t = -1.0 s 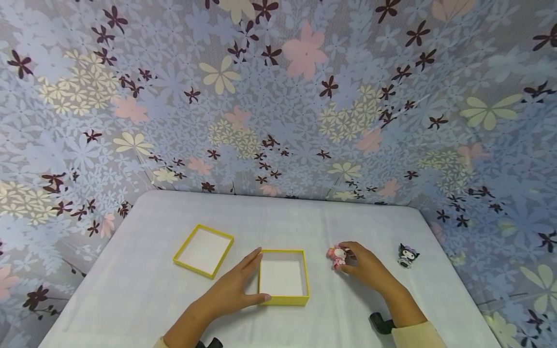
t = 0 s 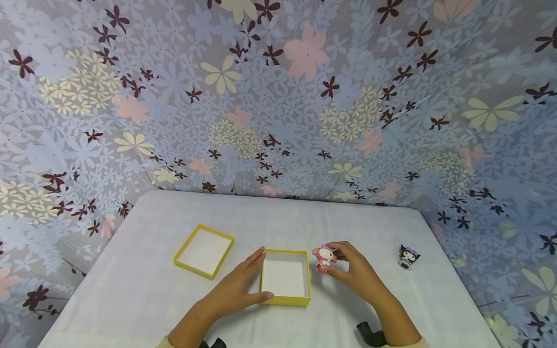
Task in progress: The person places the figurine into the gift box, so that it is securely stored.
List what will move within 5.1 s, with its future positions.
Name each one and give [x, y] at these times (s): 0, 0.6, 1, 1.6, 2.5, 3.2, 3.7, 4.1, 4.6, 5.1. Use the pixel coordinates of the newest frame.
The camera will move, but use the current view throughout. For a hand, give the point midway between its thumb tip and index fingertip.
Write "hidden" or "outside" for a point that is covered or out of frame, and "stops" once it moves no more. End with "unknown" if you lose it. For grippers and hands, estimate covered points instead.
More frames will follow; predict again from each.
pink and white figurine: [324, 258] [310, 264] [301, 267] [288, 274] [278, 277] stops
right hand: [328, 256] [314, 262] [306, 264] [293, 271] [284, 276] [283, 277] [289, 264] [297, 260] [314, 251] [340, 246]

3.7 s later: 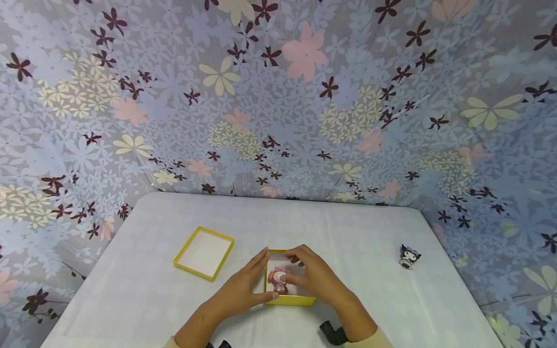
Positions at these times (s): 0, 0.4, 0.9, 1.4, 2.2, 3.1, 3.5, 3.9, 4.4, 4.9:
right hand: [289, 265] [297, 261] [314, 252] [340, 246] [376, 248] [410, 244] [412, 246] [411, 248] stops

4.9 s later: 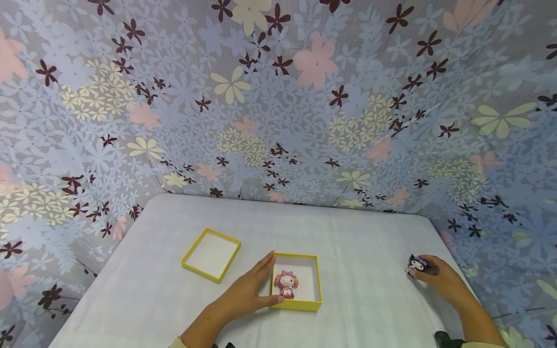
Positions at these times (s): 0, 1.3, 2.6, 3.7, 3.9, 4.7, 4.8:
black and purple figurine: [416, 266] [397, 258] [359, 257] [322, 268] [318, 270] [304, 276] [304, 277]
right hand: [419, 260] [400, 253] [362, 253] [325, 265] [321, 267] [310, 275] [310, 276]

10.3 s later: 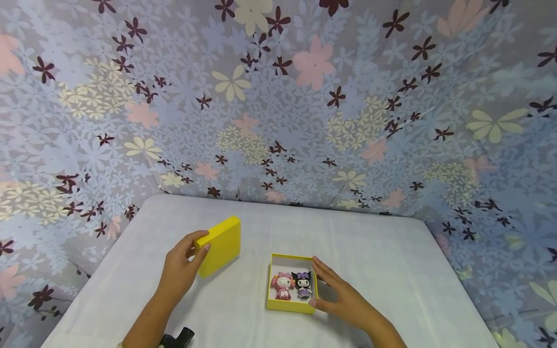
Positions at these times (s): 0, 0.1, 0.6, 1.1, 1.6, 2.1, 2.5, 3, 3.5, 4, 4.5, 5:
yellow box lid: [218, 246] [220, 248] [230, 249] [240, 253] [251, 263] [259, 269] [260, 269] [264, 268] [274, 270] [279, 270] [284, 273] [285, 272]
left hand: [217, 238] [217, 237] [223, 234] [231, 234] [242, 239] [251, 243] [253, 242] [259, 244] [270, 256] [274, 256] [278, 261] [278, 260]
right hand: [317, 279] [317, 278] [316, 278] [313, 276] [311, 275] [311, 275] [311, 275] [311, 275] [310, 274] [309, 272] [313, 265] [311, 266]

